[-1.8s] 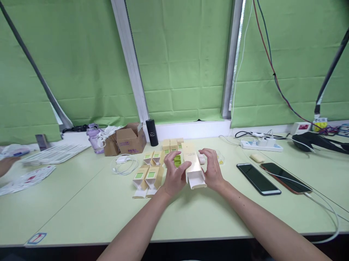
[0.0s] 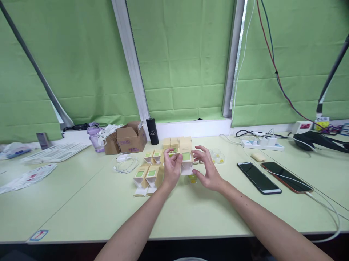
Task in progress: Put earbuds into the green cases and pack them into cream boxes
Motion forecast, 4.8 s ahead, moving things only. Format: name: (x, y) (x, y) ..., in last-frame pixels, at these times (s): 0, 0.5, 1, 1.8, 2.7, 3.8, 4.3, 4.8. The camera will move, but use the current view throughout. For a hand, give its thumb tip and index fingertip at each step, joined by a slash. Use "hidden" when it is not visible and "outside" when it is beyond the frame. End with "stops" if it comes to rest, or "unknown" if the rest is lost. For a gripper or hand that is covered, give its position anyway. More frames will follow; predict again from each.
left hand: (182, 154)/(175, 151) (180, 155)/(177, 152) (188, 163)/(186, 151) (188, 162)/(186, 154) (190, 163)/(187, 154) (190, 163)/(185, 152) stops
right hand: (194, 170)/(192, 153) (195, 165)/(193, 153) (196, 162)/(194, 150) (196, 162)/(192, 152) (195, 160)/(193, 152) (195, 160)/(193, 151) (197, 161)/(192, 152) (196, 163)/(192, 153)

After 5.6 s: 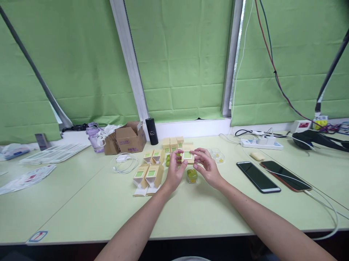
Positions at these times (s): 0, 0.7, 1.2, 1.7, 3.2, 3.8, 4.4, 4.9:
cream box with green label: (188, 154) (189, 154) (188, 154) (188, 153) (186, 148) (179, 150) (182, 157) hidden
green earbud case: (192, 175) (192, 175) (192, 175) (192, 175) (192, 175) (192, 175) (197, 169) (199, 169)
right hand: (193, 165)/(191, 152) (193, 163)/(191, 152) (193, 161)/(191, 153) (193, 161)/(191, 153) (190, 167)/(189, 150) (191, 168)/(187, 153) (197, 170)/(196, 168) (198, 168)/(197, 166)

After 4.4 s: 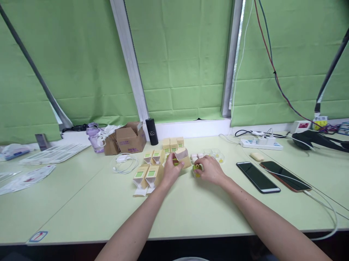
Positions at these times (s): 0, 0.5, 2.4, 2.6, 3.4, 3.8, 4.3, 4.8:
cream box with green label: (182, 157) hidden (189, 170) (189, 170) (190, 172) (191, 174) stops
green earbud case: (197, 170) (199, 169) (200, 166) (199, 167) (194, 152) (191, 158) (192, 158) (191, 164)
right hand: (197, 170)/(196, 168) (198, 168)/(197, 166) (197, 173)/(193, 158) (201, 172)/(197, 164) (198, 156)/(196, 147) (194, 161)/(190, 153) (195, 162)/(191, 154) (195, 168)/(191, 161)

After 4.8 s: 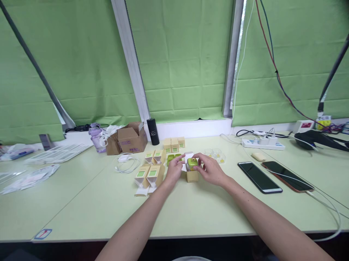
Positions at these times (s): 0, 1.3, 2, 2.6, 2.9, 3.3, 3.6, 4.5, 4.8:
left hand: (182, 167)/(185, 155) (183, 167)/(186, 155) (183, 166)/(186, 155) (186, 164)/(187, 156) (187, 164)/(186, 156) (190, 165)/(186, 157) stops
right hand: (196, 167)/(193, 161) (193, 166)/(191, 169) (201, 158)/(196, 158) (199, 159)/(198, 156) (200, 161)/(198, 156) (202, 166)/(199, 156) (201, 167)/(198, 156) (195, 164)/(196, 158) (194, 165)/(196, 158)

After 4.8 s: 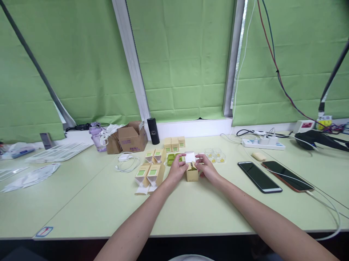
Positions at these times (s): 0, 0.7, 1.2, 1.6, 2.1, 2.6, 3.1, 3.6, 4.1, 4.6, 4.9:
left hand: (191, 165)/(186, 156) (191, 165)/(184, 155) (192, 165)/(187, 160) (191, 166)/(188, 163) (191, 166)/(188, 163) (189, 162)/(188, 159) (190, 166)/(189, 160) (189, 168)/(189, 160) (190, 169)/(190, 161) (189, 165)/(188, 160) (185, 161)/(185, 159)
right hand: (194, 164)/(196, 158) (193, 165)/(195, 158) (194, 165)/(195, 158) (194, 166)/(195, 158) (196, 164)/(195, 160) (195, 167)/(195, 166) (196, 170)/(195, 169) (196, 171)/(197, 171) (197, 172)/(198, 172) (198, 170)/(196, 166) (202, 165)/(199, 160)

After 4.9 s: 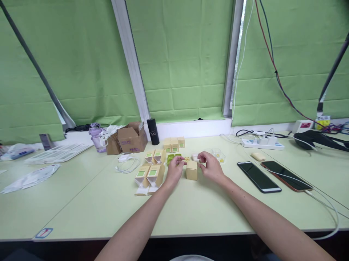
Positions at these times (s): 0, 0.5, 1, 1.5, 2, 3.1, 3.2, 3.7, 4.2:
cream box with green label: (191, 170) (193, 170) (193, 167) (193, 167) (193, 167) (184, 148) (184, 148) (183, 147) (181, 146)
left hand: (184, 161)/(184, 160) (185, 162)/(185, 158) (183, 163)/(184, 159) (181, 165)/(182, 161) (180, 165)/(180, 160) (181, 165)/(183, 163) (181, 165)/(183, 163) (182, 167)/(185, 164) (183, 171)/(188, 168)
right hand: (201, 165)/(199, 160) (200, 170)/(196, 161) (202, 164)/(198, 159) (205, 172)/(199, 166) (199, 172)/(194, 158) (189, 149)/(188, 144) (188, 150)/(188, 148) (187, 155)/(185, 151) (187, 154)/(184, 148)

